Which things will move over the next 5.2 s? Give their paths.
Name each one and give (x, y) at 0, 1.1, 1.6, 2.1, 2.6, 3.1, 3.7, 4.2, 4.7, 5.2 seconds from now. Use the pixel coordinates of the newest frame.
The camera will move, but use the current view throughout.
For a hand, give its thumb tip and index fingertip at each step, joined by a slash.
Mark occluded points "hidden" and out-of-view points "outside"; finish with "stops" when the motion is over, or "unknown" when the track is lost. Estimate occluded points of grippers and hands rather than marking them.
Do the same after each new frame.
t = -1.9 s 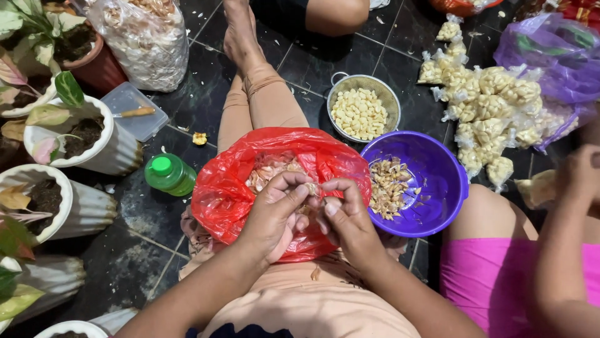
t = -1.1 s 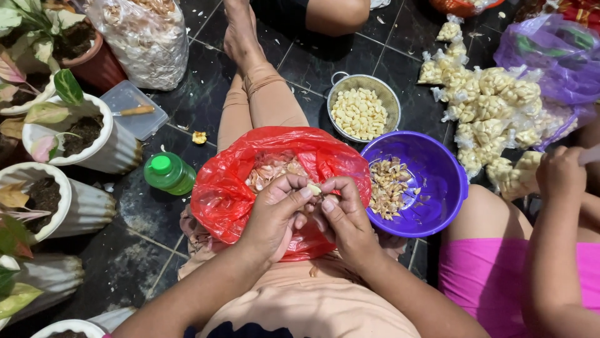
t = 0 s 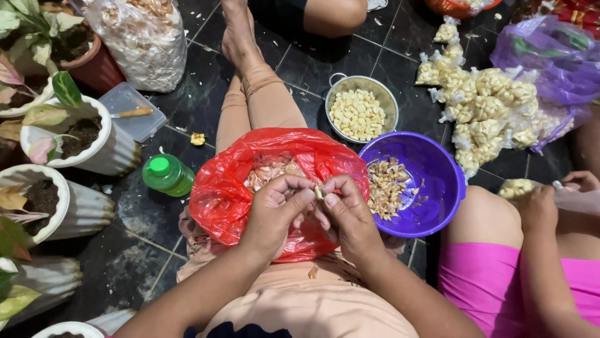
small wooden-handled knife: (322, 208) (329, 216) (342, 207) (355, 197) (381, 129) (414, 186) hidden hidden hidden hidden
garlic clove: (318, 192) (319, 206) hidden hidden hidden hidden hidden hidden hidden hidden
left hand: (312, 193)/(311, 186) (320, 214)/(317, 196) (312, 204)/(312, 185) (287, 185)/(282, 166) (304, 219)/(304, 191) (286, 242)/(298, 212) (273, 232)/(282, 208) (277, 231)/(286, 210) stops
right hand: (330, 195)/(326, 189) (330, 200)/(323, 194) (344, 189)/(337, 181) (349, 185)/(337, 164) (399, 94)/(376, 90) (414, 171)/(414, 167) (422, 163)/(422, 158) (374, 191)/(376, 190) (405, 176)/(410, 167) (389, 201)/(385, 198)

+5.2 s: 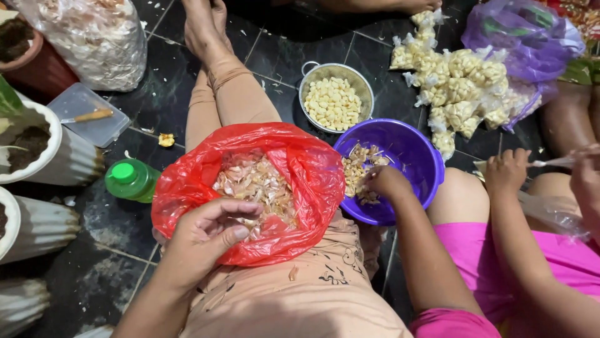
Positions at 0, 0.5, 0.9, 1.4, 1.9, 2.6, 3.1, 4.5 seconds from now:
small wooden-handled knife: hidden hidden hidden (293, 209) (285, 225) (290, 229) (294, 237) (299, 210)
garlic clove: hidden hidden (321, 181) (276, 191) (276, 208) (279, 218) (283, 225) (290, 203)
left hand: (248, 230)/(255, 206) (251, 230)/(257, 207) (298, 202)/(295, 185) (272, 193)/(266, 187) (276, 207)/(273, 201) (278, 219)/(277, 210) (280, 227)/(275, 220) (286, 205)/(283, 196)
right hand: (369, 188)/(365, 185) (362, 186)/(361, 184) (319, 188)/(319, 174) (284, 223)/(277, 164) (286, 233)/(280, 208) (290, 237)/(288, 218) (295, 232)/(293, 217) (307, 202)/(304, 194)

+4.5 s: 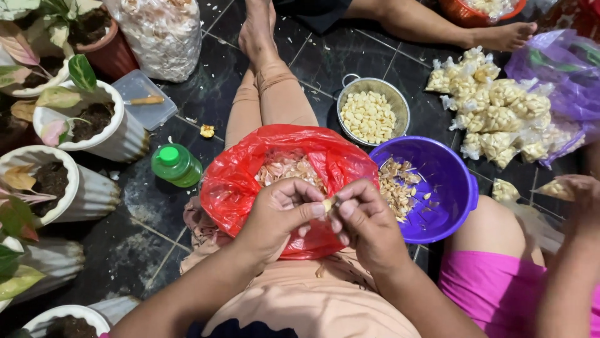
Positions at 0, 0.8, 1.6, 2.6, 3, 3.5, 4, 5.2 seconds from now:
small wooden-handled knife: (336, 212) (325, 210) hidden (338, 221) (345, 211) (353, 198) (336, 212) (377, 158)
garlic clove: (327, 205) (316, 193) (319, 205) (325, 210) (321, 198) (314, 195) (308, 192) hidden
left hand: (324, 205)/(321, 197) (316, 195)/(314, 187) (323, 207)/(317, 193) (324, 213)/(314, 190) (325, 201)/(317, 190) (310, 193)/(316, 189) (304, 191)/(303, 180) (315, 209)/(313, 192)
right hand: (344, 205)/(341, 198) (328, 213)/(327, 196) (335, 202)/(333, 193) (338, 208)/(330, 201) (333, 209)/(330, 202) (362, 193)/(361, 183) (328, 221)/(327, 171) (390, 119)/(373, 124)

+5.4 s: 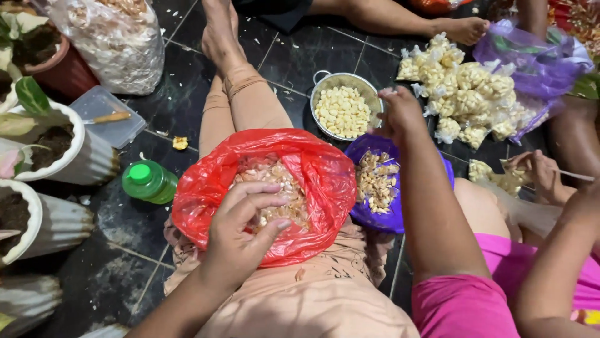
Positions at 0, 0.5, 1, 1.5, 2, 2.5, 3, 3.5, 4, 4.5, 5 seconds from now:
garlic clove: hidden hidden hidden hidden hidden hidden hidden hidden (278, 195) (264, 200) (266, 207)
left hand: (286, 220)/(284, 202) (283, 219)/(280, 208) (282, 224)/(282, 214) (283, 225)/(283, 215) (286, 226)/(286, 215) (284, 225)/(284, 216) (285, 226)/(286, 215) (279, 220)/(281, 208) (267, 184)/(304, 181) (254, 188)/(285, 188) (264, 204)/(288, 186)
right hand: (384, 92)/(382, 89) (412, 174)/(408, 172) (379, 191)/(387, 184) (386, 189)/(387, 173) (383, 193)/(385, 179) (387, 180)/(387, 180) (376, 192)/(382, 188) (383, 180)/(391, 185) (297, 217)/(284, 192) (291, 216)/(284, 197) (299, 216)/(290, 195)

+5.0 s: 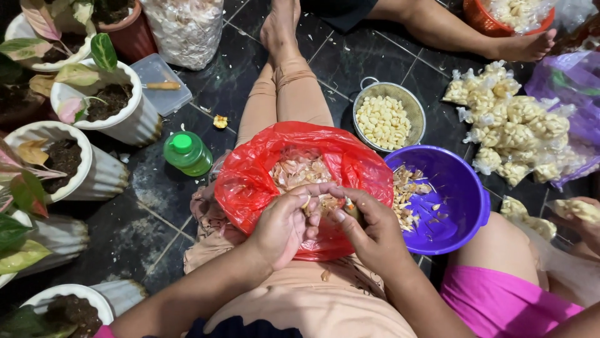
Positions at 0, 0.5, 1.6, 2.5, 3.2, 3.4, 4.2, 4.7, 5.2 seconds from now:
small wooden-handled knife: (350, 207) (339, 208) (339, 214) (344, 213) (345, 218) (346, 215) (354, 210) (346, 218) (346, 217)
garlic clove: (306, 201) (313, 192) (332, 200) (336, 198) (337, 203) (335, 196) (332, 198) (338, 204) (337, 204)
left hand: (306, 198)/(329, 185) (313, 194)/(313, 185) (328, 199)/(325, 192) (332, 197)/(329, 192) (334, 202)/(331, 199) (331, 193)/(325, 187) (326, 197)/(326, 192) (340, 206)/(335, 194) (342, 206)/(337, 197)
right hand: (339, 216)/(333, 194) (342, 216)/(335, 190) (343, 220)/(342, 202) (350, 218)/(347, 201) (349, 211)/(344, 203) (350, 207)/(344, 197) (361, 204)/(356, 185) (351, 222)/(342, 201) (350, 221)/(342, 203)

